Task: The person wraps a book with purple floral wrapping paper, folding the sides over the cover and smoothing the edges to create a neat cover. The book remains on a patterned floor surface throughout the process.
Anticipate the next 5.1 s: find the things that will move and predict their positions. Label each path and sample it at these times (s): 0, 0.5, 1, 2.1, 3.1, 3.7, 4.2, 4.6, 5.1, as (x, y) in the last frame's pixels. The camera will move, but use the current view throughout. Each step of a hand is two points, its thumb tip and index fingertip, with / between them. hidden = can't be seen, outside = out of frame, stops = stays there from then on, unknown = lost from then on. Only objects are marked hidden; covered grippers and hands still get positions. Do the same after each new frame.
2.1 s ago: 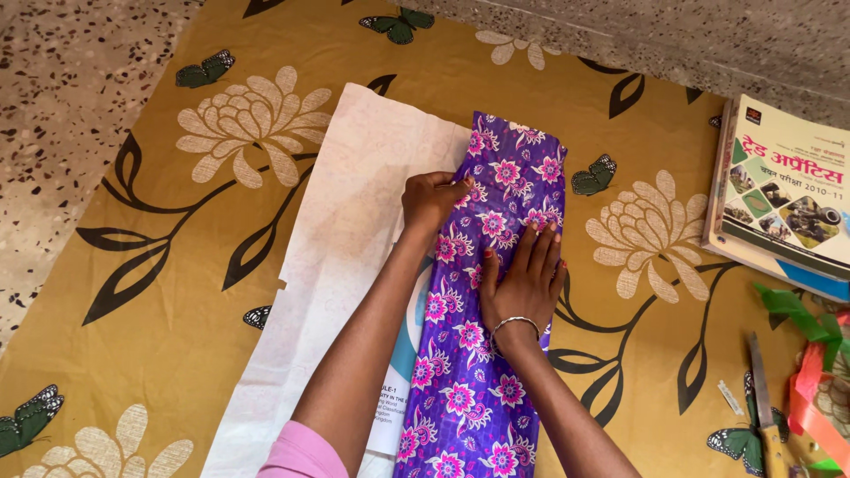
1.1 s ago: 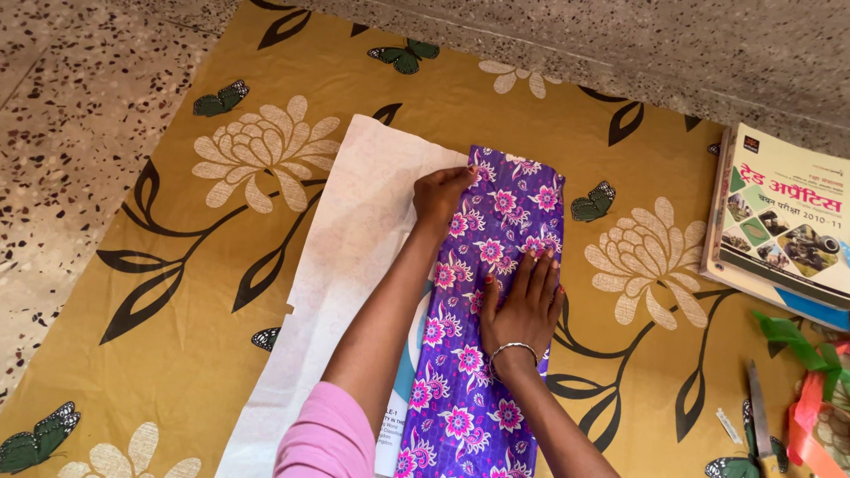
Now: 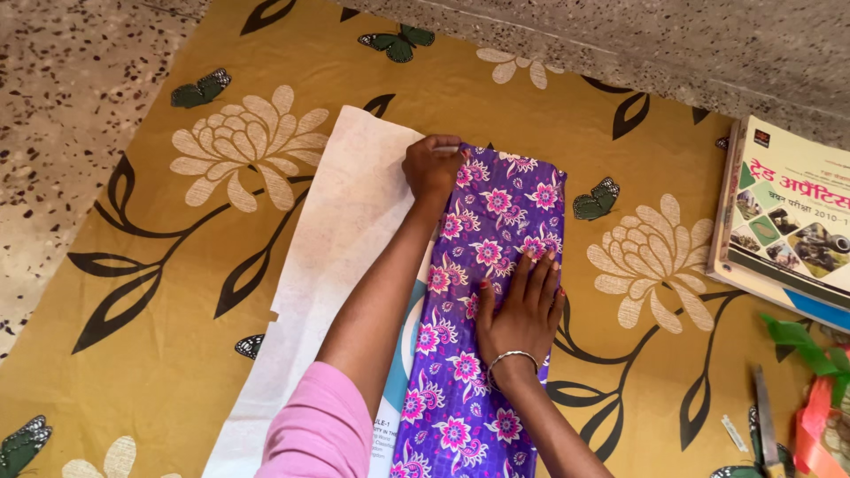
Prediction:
purple floral wrapping paper: (452, 329) (457, 361) (459, 354) (469, 337) (473, 349) (460, 362) (465, 353) stops
left hand: (465, 152)/(456, 144) (508, 261)/(496, 220) (492, 264)/(485, 224) (493, 264)/(484, 222) (496, 276)/(488, 229) (470, 322)/(471, 272) (472, 358)/(461, 301) (467, 365)/(465, 314) (467, 388)/(464, 338)
right hand: (486, 281)/(535, 250) (491, 286)/(526, 249) (504, 272)/(542, 246) (522, 229)/(557, 206) (519, 281)/(550, 247) (508, 298)/(542, 262) (486, 342)/(518, 298) (472, 396)/(489, 345) (476, 408)/(491, 362)

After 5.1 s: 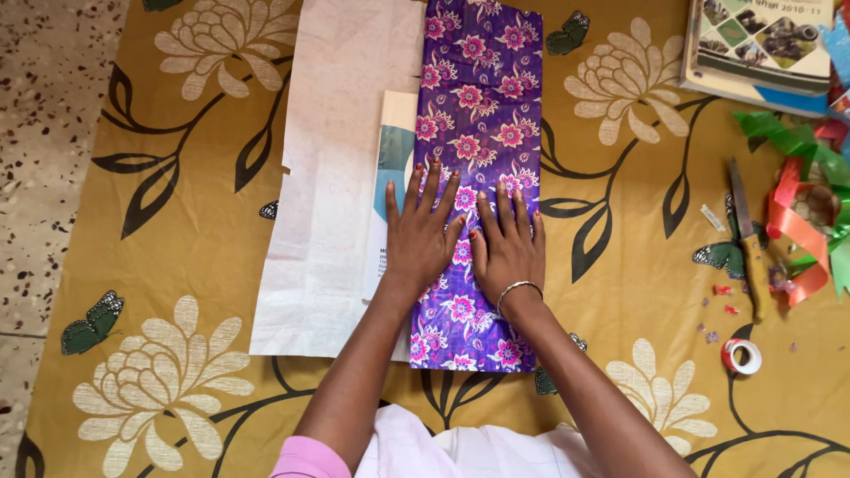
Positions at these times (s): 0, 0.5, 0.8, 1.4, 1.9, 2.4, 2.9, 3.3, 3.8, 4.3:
purple floral wrapping paper: (462, 186) (462, 175) (463, 174) (467, 192) (469, 196) (467, 202) (465, 207) (467, 205) (469, 204) (457, 203)
left hand: (464, 216)/(455, 173) (455, 240)/(451, 194) (454, 242)/(454, 198) (456, 242)/(459, 203) (454, 246)/(455, 206) (440, 231)/(427, 211) (437, 225)/(424, 229) (437, 220)/(426, 219) (448, 262)/(454, 229) (445, 264)/(447, 223)
right hand: (474, 232)/(483, 192) (453, 275)/(467, 222) (441, 297)/(463, 233) (414, 332)/(459, 258) (406, 347)/(450, 272) (449, 300)/(471, 251) (423, 334)/(435, 274) (416, 347)/(428, 281) (435, 344)/(434, 298) (494, 388)/(484, 351)

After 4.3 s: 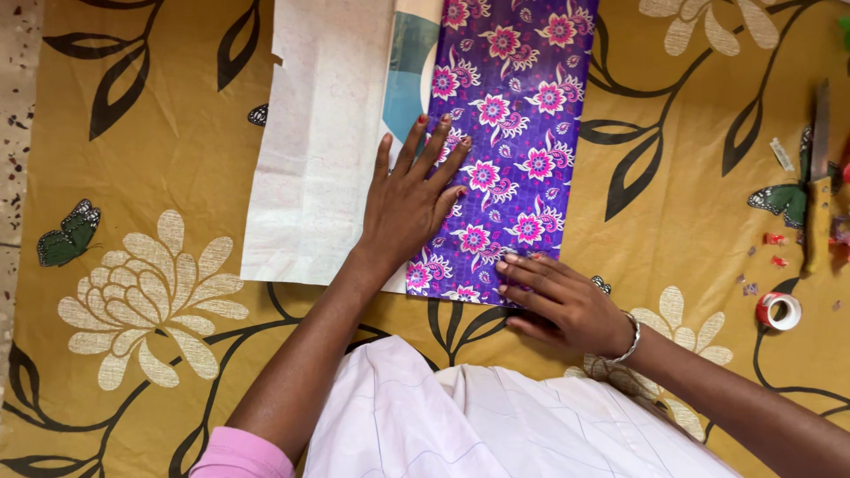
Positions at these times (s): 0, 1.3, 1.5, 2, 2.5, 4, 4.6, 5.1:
purple floral wrapping paper: (481, 113) (486, 116) (487, 114) (484, 102) (484, 79) (482, 65) stops
left hand: (463, 188)/(466, 139) (508, 232)/(474, 149) (508, 234)/(476, 150) (508, 227)/(498, 154) (492, 239)/(496, 170) (498, 230)/(501, 152) (495, 236)/(498, 158) (511, 209)/(493, 142)
right hand: (510, 324)/(502, 286) (542, 288)/(567, 211) (543, 305)/(563, 224) (511, 236)/(520, 171) (516, 241)/(514, 180) (510, 237)/(509, 168) (540, 294)/(543, 194) (522, 185)/(552, 127)

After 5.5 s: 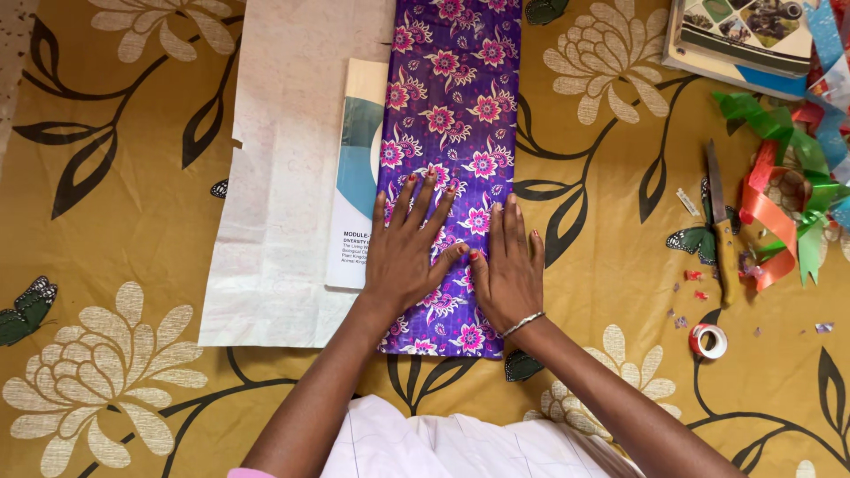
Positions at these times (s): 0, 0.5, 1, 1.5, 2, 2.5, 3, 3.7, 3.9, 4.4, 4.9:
left hand: (465, 246)/(451, 187) (456, 228)/(448, 177) (436, 175)/(419, 129) (439, 177)/(422, 128) (436, 174)/(419, 127) (438, 174)/(421, 125) (434, 167)/(421, 123) (438, 170)/(421, 125) (434, 170)/(417, 127) (429, 167)/(399, 117) (402, 157)/(379, 163)
right hand: (475, 250)/(500, 204) (476, 148)/(507, 106) (470, 197)/(506, 156) (479, 95)/(519, 58) (470, 151)/(507, 109) (453, 199)/(503, 156) (456, 195)/(498, 153) (457, 200)/(492, 158) (441, 219)/(467, 177) (442, 220)/(468, 175) (469, 198)/(502, 158)

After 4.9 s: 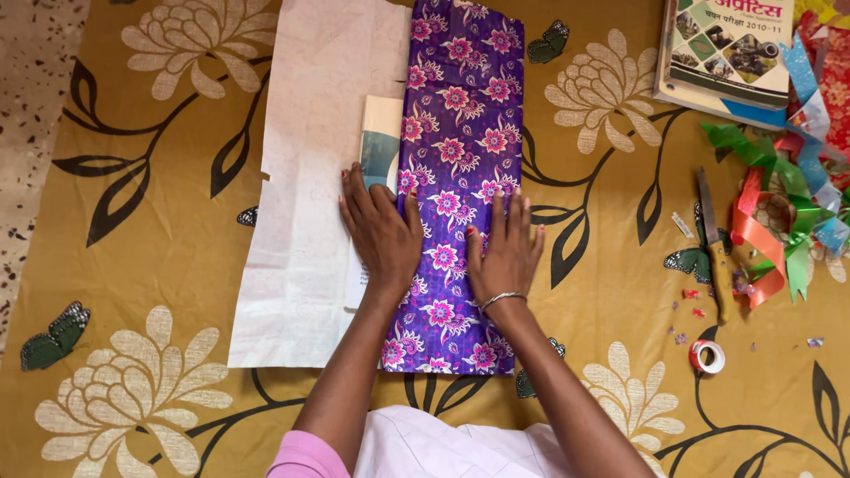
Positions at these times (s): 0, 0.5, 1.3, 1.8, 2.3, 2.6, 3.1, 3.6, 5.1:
purple floral wrapping paper: (438, 189) (438, 188) (445, 194) (538, 187) (572, 184) (567, 183) (565, 210) (555, 211) (571, 194)
white and teal book: (376, 166) (390, 157) (401, 161) (524, 154) (580, 146) (594, 125) (585, 183) stops
left hand: (411, 193)/(389, 197) (413, 187)/(391, 192) (418, 195)/(389, 178) (515, 193)/(496, 171) (555, 191)/(529, 167) (537, 204)/(548, 136) (572, 155)/(570, 117) (564, 142)/(562, 103) (553, 146)/(533, 107)
right hand: (472, 230)/(501, 193) (426, 247)/(449, 202) (518, 216)/(520, 216) (616, 212)/(621, 210) (650, 210)/(662, 206) (597, 185)/(628, 156) (576, 166)/(591, 131) (576, 149)/(589, 112) (626, 199)/(658, 162)

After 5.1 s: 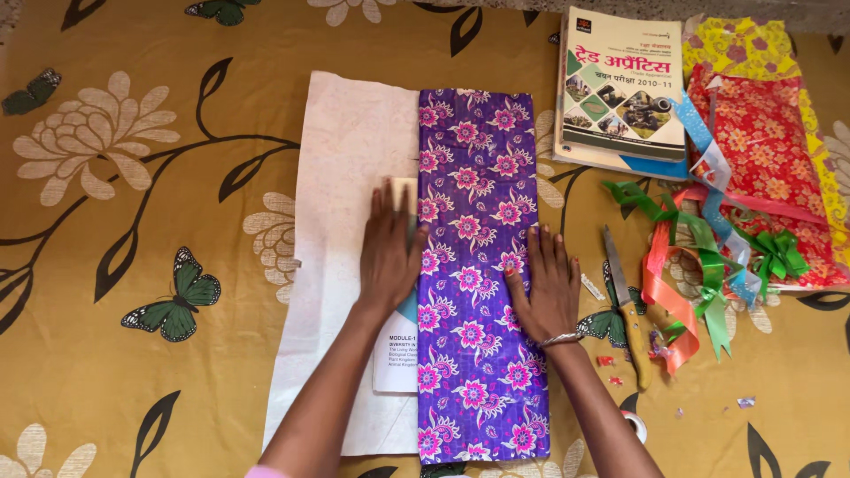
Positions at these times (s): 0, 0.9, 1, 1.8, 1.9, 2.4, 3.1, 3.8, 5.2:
left hand: (425, 225)/(403, 186) (423, 235)/(413, 200) (425, 255)/(408, 212) (365, 302)/(362, 267) (371, 303)/(363, 271) (370, 316)/(377, 272) (443, 289)/(442, 247) (433, 287)/(438, 249) (401, 283)/(388, 246)
right hand: (511, 267)/(538, 227) (503, 276)/(535, 232) (499, 276)/(529, 234) (486, 293)/(507, 254) (486, 293)/(507, 254) (482, 298)/(506, 256) (478, 302)/(500, 258) (433, 366)/(426, 325) (433, 393)/(427, 385)

